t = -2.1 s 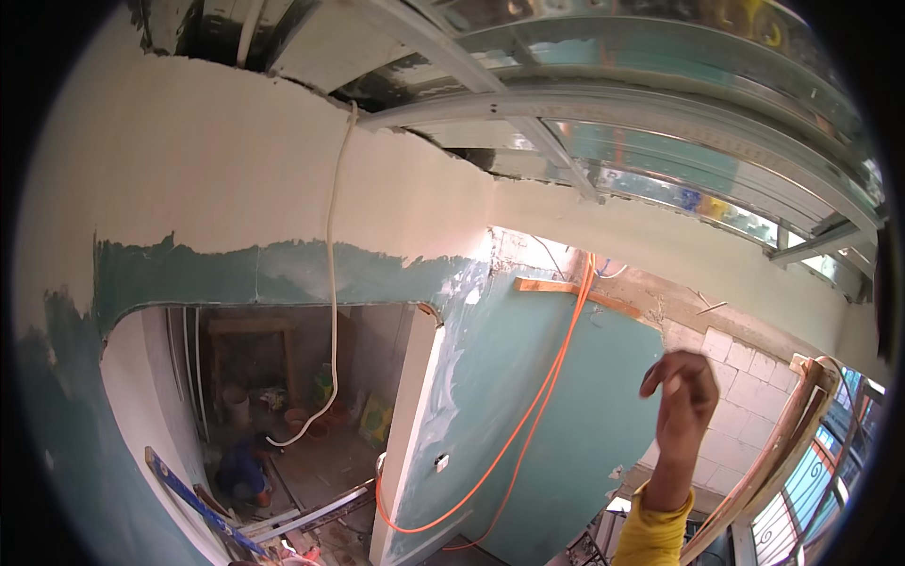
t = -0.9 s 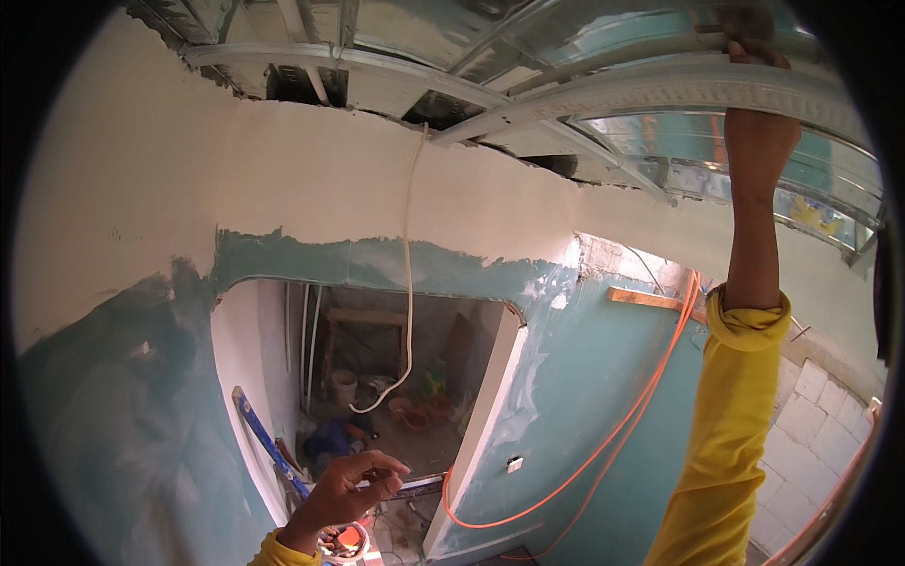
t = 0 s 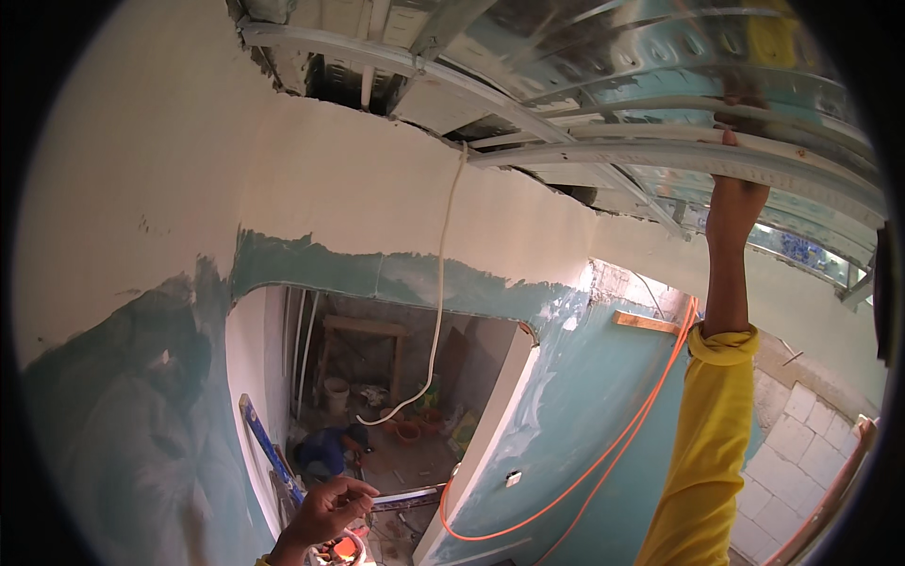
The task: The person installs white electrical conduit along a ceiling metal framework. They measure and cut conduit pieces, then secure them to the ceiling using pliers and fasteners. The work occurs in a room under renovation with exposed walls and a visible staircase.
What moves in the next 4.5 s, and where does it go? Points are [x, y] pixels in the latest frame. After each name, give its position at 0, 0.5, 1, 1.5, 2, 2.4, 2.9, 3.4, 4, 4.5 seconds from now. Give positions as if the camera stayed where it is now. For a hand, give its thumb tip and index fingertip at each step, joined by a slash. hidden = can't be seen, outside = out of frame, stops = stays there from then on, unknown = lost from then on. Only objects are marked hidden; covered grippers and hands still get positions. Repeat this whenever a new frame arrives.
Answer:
orange hacksaw blade: hidden hidden hidden hidden hidden hidden [323, 534] [326, 495] [441, 535] [625, 545]
left hand: [368, 503]/[372, 495] [391, 487]/[395, 481] [440, 469]/[449, 458] [258, 459]/[262, 453] [296, 532]/[299, 536] [312, 534]/[313, 534] [315, 520]/[316, 524] [312, 487]/[314, 484] [461, 512]/[478, 508] [680, 154]/[682, 134]
right hand: [725, 140]/[732, 129] [715, 129]/[719, 109] [721, 164]/[714, 146] unknown

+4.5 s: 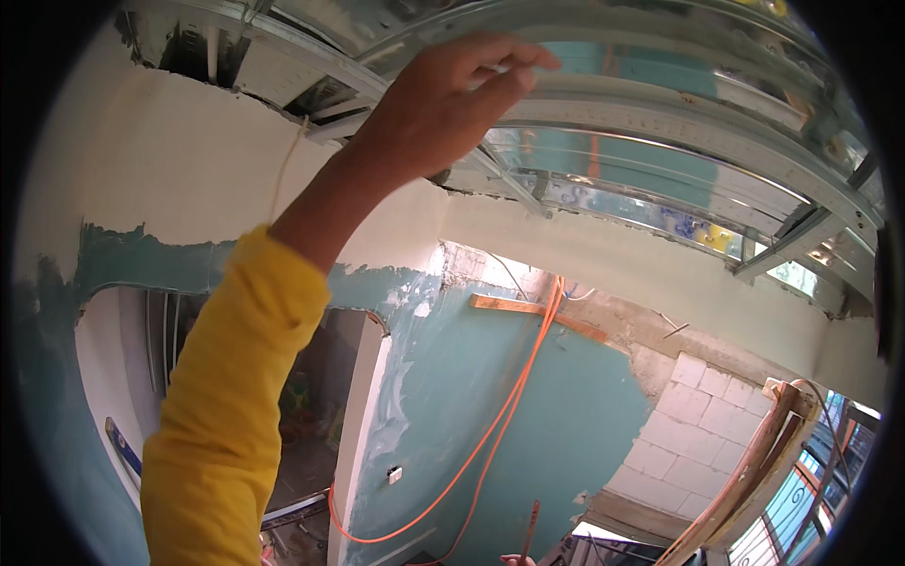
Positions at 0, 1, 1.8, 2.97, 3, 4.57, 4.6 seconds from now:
white conduit pipe: [566, 82] hidden [548, 81] [538, 76] [540, 77] [581, 53] [583, 54]
orange hacksaw blade: [529, 538] [483, 563] [473, 556] outside stops
left hand: [540, 93]/[547, 78] [650, 67]/[632, 84] [629, 87]/[628, 78] [608, 87]/[610, 77] [610, 87]/[612, 76] [612, 67]/[628, 48] [612, 67]/[625, 49]
right hand: [510, 563]/[505, 559] outside outside outside stops

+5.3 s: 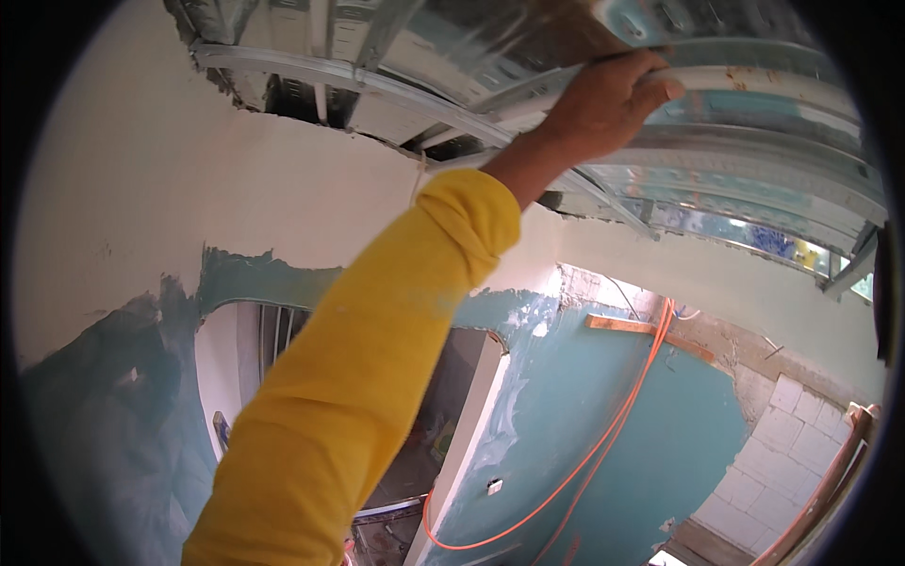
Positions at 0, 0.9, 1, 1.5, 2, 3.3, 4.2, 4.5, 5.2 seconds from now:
white conduit pipe: [622, 82] [627, 101] [619, 99] [635, 110] [643, 114] [665, 105] [669, 105] [697, 106] [752, 191]
orange hacksaw blade: [571, 555] [571, 553] [566, 553] [624, 543] [809, 126] [845, 135] [853, 143] hidden hidden
left hand: [684, 101]/[667, 76] [669, 112]/[648, 101] [662, 111]/[641, 102] [667, 123]/[656, 98] [678, 126]/[669, 100] [705, 122]/[686, 102] [710, 125]/[695, 100] [761, 152]/[747, 124] unknown
right hand: outside outside outside [609, 549]/[607, 546] [846, 166]/[841, 123] [838, 146]/[841, 119] unknown

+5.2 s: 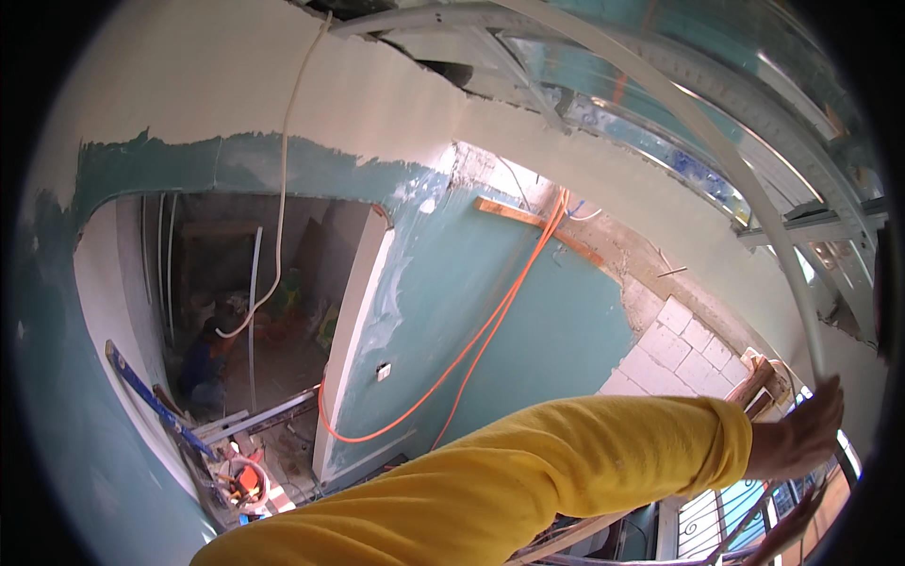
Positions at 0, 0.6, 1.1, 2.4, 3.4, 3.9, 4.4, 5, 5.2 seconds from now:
white conduit pipe: [693, 120] [459, 554] outside outside outside outside outside outside outside
orange hacksaw blade: [669, 551] outside outside outside outside outside outside outside outside
left hand: [812, 443]/[826, 415] outside outside outside outside outside outside stops
right hand: [804, 502]/[817, 488] outside outside outside outside outside outside outside outside

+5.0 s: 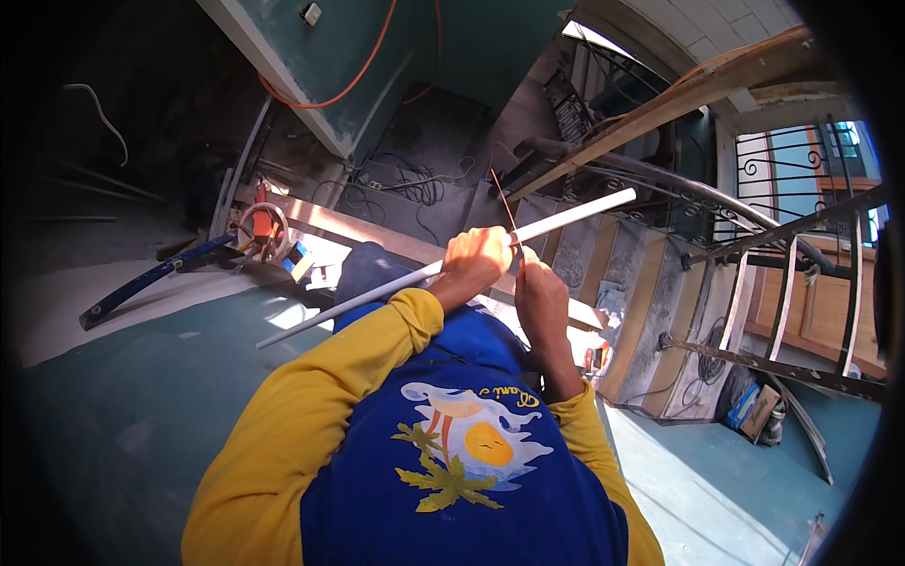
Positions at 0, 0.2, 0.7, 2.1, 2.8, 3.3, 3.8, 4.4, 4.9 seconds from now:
orange hacksaw blade: [518, 243] [516, 245] [516, 248] [518, 264] [518, 253] [519, 266] [513, 251] [522, 273] [510, 250]
left hand: [511, 246]/[500, 246] [509, 248]/[499, 250] [507, 251]/[500, 251] [501, 242]/[490, 245] [497, 235]/[487, 239] [491, 225]/[479, 230] [499, 239]/[487, 241] [496, 244]/[485, 247] [490, 233]/[481, 235]
right hand: [522, 267]/[525, 266] [519, 267]/[524, 273] [519, 270]/[524, 276] [521, 283]/[522, 274] [521, 277]/[521, 263] [526, 283]/[526, 269] [527, 280]/[527, 266] [527, 288]/[525, 274] [521, 276]/[520, 262]

